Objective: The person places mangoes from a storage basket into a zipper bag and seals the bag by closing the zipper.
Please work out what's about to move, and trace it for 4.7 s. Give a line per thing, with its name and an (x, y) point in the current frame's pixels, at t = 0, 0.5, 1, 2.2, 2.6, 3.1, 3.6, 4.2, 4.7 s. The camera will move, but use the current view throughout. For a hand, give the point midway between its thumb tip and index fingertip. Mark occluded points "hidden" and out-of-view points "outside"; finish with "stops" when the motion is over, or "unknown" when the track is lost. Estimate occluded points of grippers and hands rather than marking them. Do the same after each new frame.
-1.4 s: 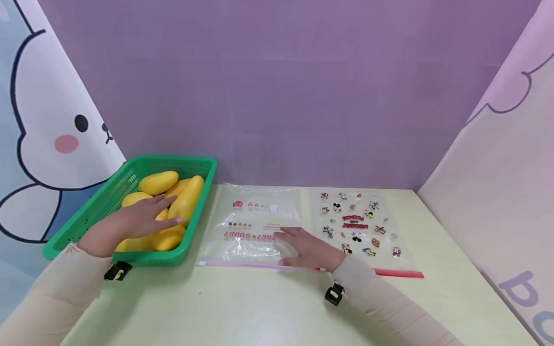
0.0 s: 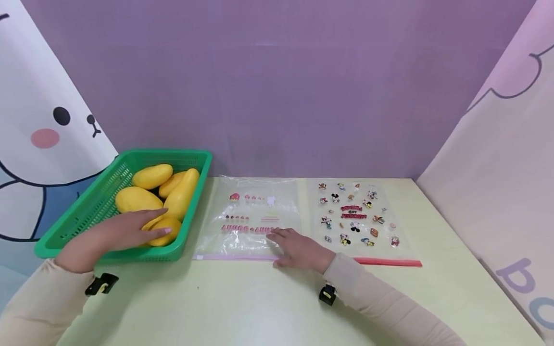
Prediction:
small oval yellow mango: (164, 231) (164, 231) (164, 231) (164, 229) (163, 228) (163, 228) (163, 227) (160, 226) (159, 216)
left hand: (168, 222) (166, 228) (166, 230) (165, 230) (164, 229) (162, 229) (163, 230) (158, 225) (156, 216)
right hand: (269, 251) (270, 253) (273, 256) (276, 255) (279, 256) (279, 255) (280, 254) (281, 253) (282, 249)

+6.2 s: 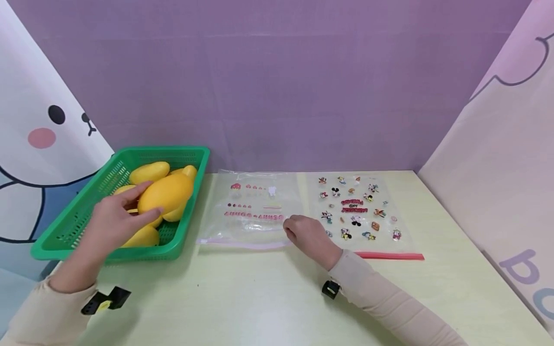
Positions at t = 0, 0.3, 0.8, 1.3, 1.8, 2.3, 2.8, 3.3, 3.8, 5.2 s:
small oval yellow mango: (164, 195) (181, 203) (204, 221) (219, 231) (230, 238) (236, 246) (239, 248) (243, 249) (248, 250) (254, 246)
left hand: (154, 196) (170, 204) (195, 223) (210, 233) (222, 241) (229, 247) (233, 250) (237, 250) (245, 253) (249, 247)

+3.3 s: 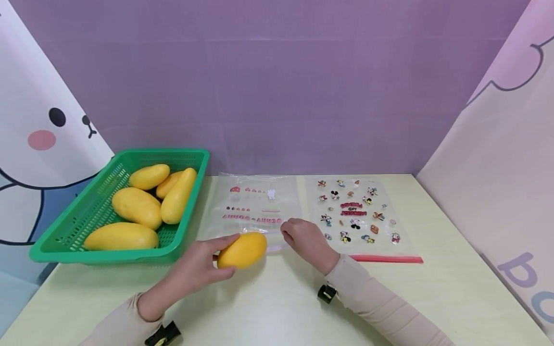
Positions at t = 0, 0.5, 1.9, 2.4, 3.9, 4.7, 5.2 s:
small oval yellow mango: (242, 252) (248, 253) (253, 248) (253, 246) (251, 233) (253, 226) (254, 224)
left hand: (237, 253) (245, 255) (249, 250) (249, 247) (246, 234) stops

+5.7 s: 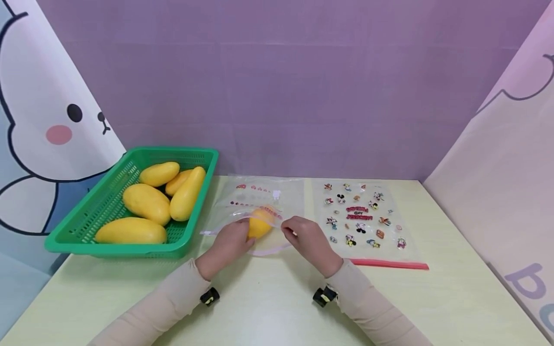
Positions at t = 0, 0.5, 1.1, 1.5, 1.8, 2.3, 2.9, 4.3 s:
left hand: (250, 237) (250, 240) (254, 248) (253, 250) (245, 236) (228, 215) (201, 188) (184, 171)

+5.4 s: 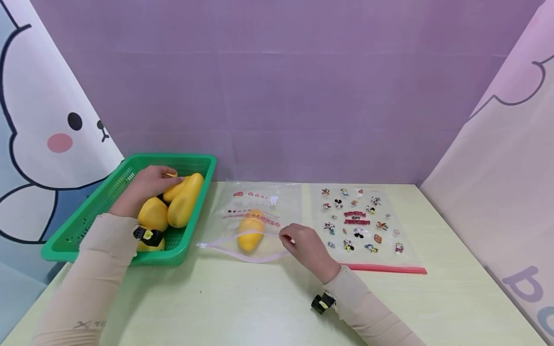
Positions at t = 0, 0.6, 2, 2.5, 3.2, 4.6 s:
long yellow mango: (185, 201) (185, 201) (185, 200) (186, 200) (185, 194) (188, 179)
left hand: (178, 176) (182, 184) (184, 209) (184, 210) (181, 198) (181, 180)

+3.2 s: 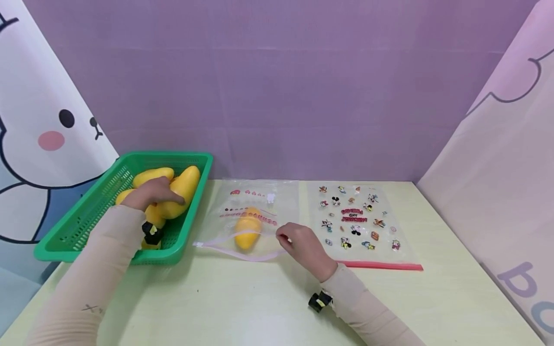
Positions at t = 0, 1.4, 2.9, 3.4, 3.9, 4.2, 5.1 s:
long yellow mango: (180, 192) (183, 177) (213, 181) (229, 196) (238, 209) (243, 221) (247, 240)
left hand: (177, 196) (176, 178) (206, 186) (221, 203) (229, 216) (234, 225) (236, 245)

